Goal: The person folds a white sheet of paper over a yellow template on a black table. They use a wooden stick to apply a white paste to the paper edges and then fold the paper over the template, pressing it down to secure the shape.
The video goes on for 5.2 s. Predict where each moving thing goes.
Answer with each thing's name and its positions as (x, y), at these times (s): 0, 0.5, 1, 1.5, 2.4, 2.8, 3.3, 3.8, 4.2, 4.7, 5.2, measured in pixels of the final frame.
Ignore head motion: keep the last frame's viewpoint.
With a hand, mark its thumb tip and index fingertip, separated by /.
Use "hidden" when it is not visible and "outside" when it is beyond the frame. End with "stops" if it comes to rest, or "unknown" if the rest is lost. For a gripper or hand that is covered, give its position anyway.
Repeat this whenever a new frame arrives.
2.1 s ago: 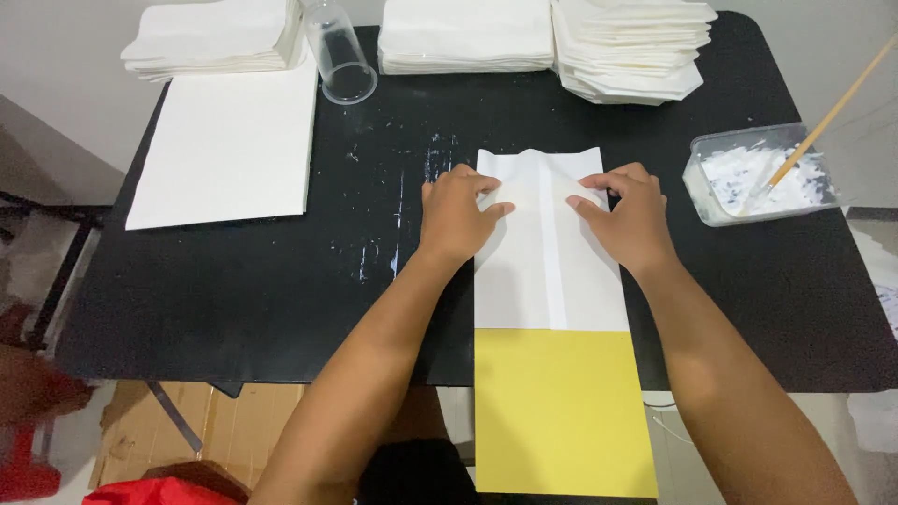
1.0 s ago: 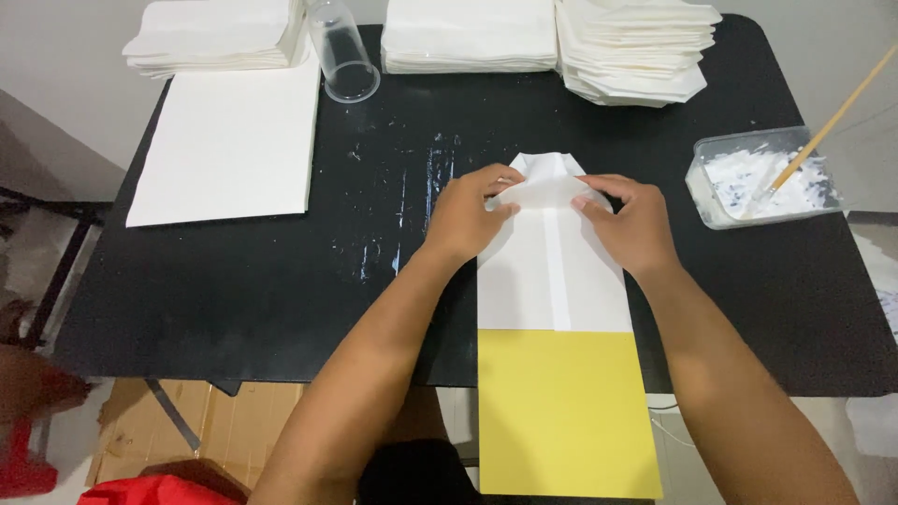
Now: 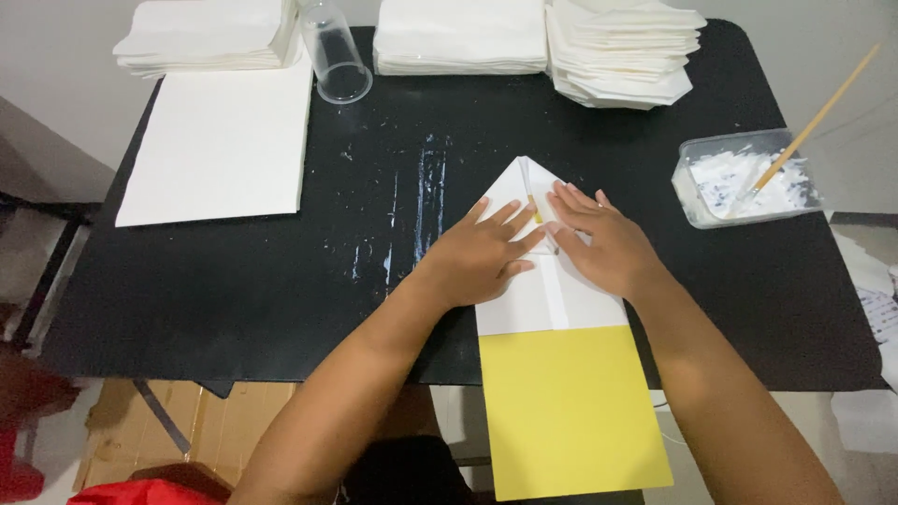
left hand: (534, 263)/(547, 233) (536, 285)/(540, 265) (536, 222)/(537, 186) (561, 228)/(558, 168) (555, 215)/(545, 164) (554, 332)/(551, 263) (526, 251)/(533, 219) (511, 250)/(517, 234) (512, 253)/(517, 245) (511, 257)/(520, 238) (515, 253)/(523, 238)
right hand: (556, 227)/(551, 199) (539, 239)/(547, 196) (527, 257)/(552, 189) (546, 229)/(552, 194) (563, 210)/(551, 192) (562, 208)/(551, 193) (568, 220)/(552, 195) (557, 253)/(540, 236) (545, 262)/(535, 240) (541, 252)/(536, 241) (535, 241)/(532, 238)

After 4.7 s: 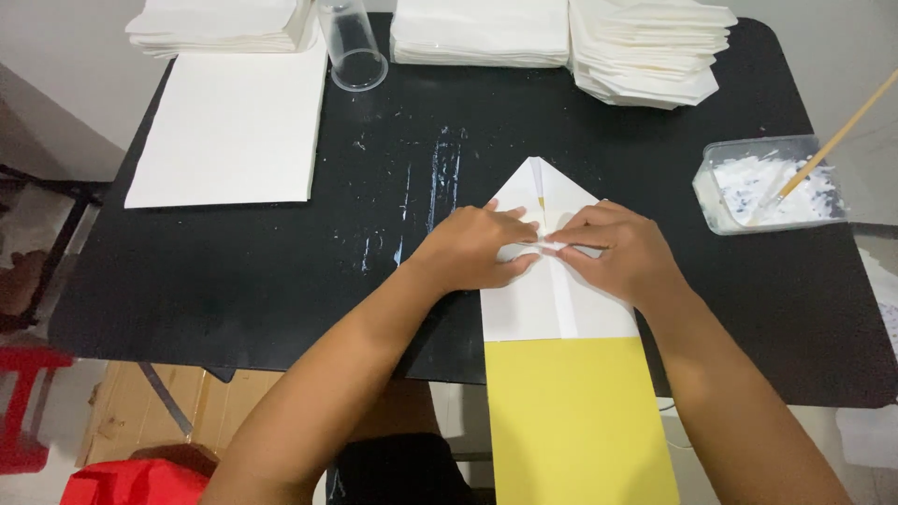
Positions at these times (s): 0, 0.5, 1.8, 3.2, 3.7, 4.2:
white paper sleeve: (553, 257) (553, 258) (548, 259) (539, 262) (526, 272) (524, 272)
yellow template card: (575, 419) (567, 423) (550, 420) (535, 423) (546, 430) (543, 431)
left hand: (526, 257)/(535, 237) (530, 252)/(539, 238) (528, 230)/(529, 228) (535, 227)/(510, 162) (531, 194)/(517, 156) (539, 187)/(532, 151)
right hand: (557, 253)/(552, 241) (551, 241)/(549, 238) (551, 208)/(548, 197) (553, 227)/(567, 160) (530, 238)/(538, 165) (530, 245)/(545, 168)

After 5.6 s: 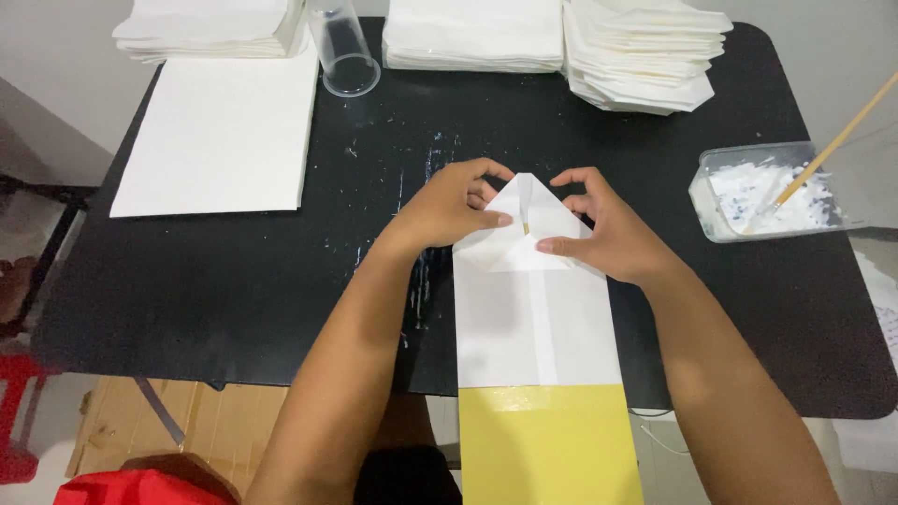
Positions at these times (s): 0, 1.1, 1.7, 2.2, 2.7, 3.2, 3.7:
white paper sleeve: (535, 283) (553, 282) (559, 282) (558, 287) stops
yellow template card: (546, 449) (574, 450) (575, 445) (575, 443) (571, 442) (569, 441) (560, 434)
left hand: (510, 228)/(514, 181) (513, 211)/(515, 172) (529, 209)/(544, 191) (535, 217)/(549, 204) (536, 250)/(543, 220) (536, 267)/(536, 234) (539, 261)/(541, 236)
right hand: (538, 256)/(552, 190) (556, 248)/(562, 186) (563, 244)/(568, 200) (557, 241)/(561, 208) (562, 223)/(554, 219) (561, 241)/(551, 231) (562, 244)/(564, 218)

